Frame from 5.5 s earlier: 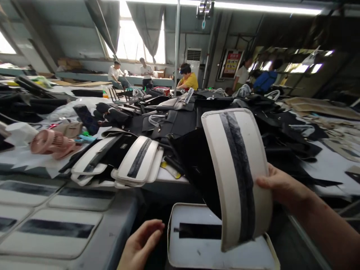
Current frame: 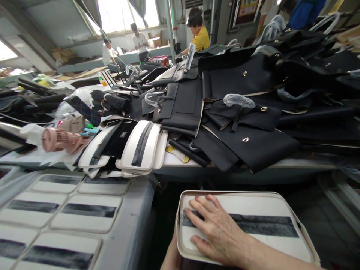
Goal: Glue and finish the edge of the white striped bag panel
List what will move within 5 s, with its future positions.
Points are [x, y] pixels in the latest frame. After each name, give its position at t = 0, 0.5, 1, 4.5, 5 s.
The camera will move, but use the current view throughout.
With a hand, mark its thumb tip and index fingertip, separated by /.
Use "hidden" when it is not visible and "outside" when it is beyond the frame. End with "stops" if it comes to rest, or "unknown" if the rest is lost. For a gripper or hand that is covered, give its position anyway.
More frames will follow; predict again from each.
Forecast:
white panel with black stripe and black lining: [243, 225] [244, 225] [245, 223] [248, 215] [247, 215]
black bag body with beige-edged white base: [243, 236] [246, 240] [246, 239] [254, 227] [254, 230]

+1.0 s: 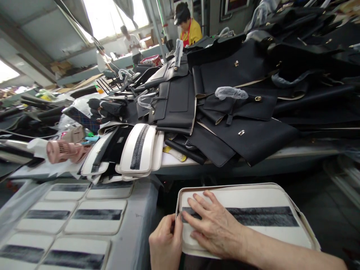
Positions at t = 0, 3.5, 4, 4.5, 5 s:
white panel with black stripe and black lining: [242, 218] [244, 209] [243, 209] [243, 209] [247, 209]
black bag body with beige-edged white base: [243, 232] [252, 220] [251, 223] [249, 221] [253, 219]
left hand: [179, 217]/[181, 221] [290, 235]/[298, 220] [292, 233]/[299, 222] [293, 239]/[296, 218] [293, 238]/[296, 216]

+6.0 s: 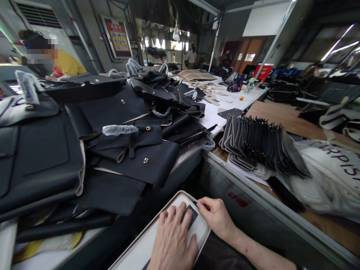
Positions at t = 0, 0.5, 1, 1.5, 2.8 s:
white panel with black stripe and black lining: [160, 244] [160, 245] [153, 252] [153, 263] [155, 264]
black bag body with beige-edged white base: [167, 251] [166, 252] [160, 262] outside outside
left hand: [195, 236]/[194, 214] [194, 237]/[195, 217] [191, 235]/[192, 204] [192, 236]/[194, 213] [148, 268]/[152, 245]
right hand: [197, 203]/[195, 211] [199, 204]/[195, 211] [198, 218]/[191, 210] [191, 207]/[197, 210] [190, 209]/[198, 213]

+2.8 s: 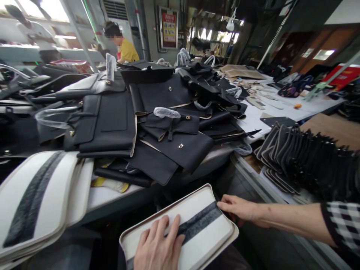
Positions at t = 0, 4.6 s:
white panel with black stripe and black lining: [179, 234] [172, 245]
black bag body with beige-edged white base: [181, 245] [170, 259]
left hand: [175, 234]/[179, 218] [149, 231]/[154, 214]

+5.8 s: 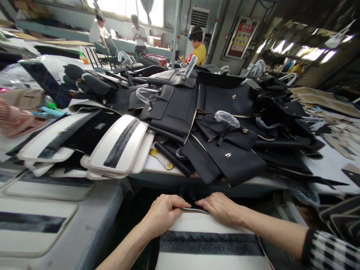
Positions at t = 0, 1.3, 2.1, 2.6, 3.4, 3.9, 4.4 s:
white panel with black stripe and black lining: [209, 244] [205, 240] [196, 237] [181, 226] [215, 237] stops
black bag body with beige-edged white base: [207, 251] [197, 246] [189, 244] [175, 229] [212, 246] stops
left hand: [180, 211]/[192, 209] [175, 199]/[178, 206] [171, 207]/[174, 210] unknown
right hand: [200, 204]/[198, 210] [178, 202]/[171, 206] [169, 205]/[169, 216] [172, 209]/[170, 215] [226, 214]/[214, 206] [238, 209]/[226, 204] [222, 209]/[212, 203]

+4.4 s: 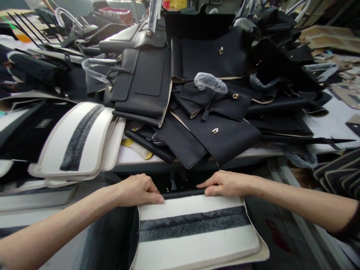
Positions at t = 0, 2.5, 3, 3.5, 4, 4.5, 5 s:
white panel with black stripe and black lining: [196, 225] [195, 226] [198, 231] [191, 225] [195, 232] [194, 232] [193, 228]
black bag body with beige-edged white base: [193, 236] [196, 240] [198, 247] [191, 242] [195, 252] [193, 254] [192, 250]
left hand: [165, 200]/[152, 206] [237, 248]/[230, 257] [238, 248]/[231, 258] [238, 248]/[231, 254] [237, 248]/[233, 257] [218, 261]/outside [219, 255]/[218, 266]

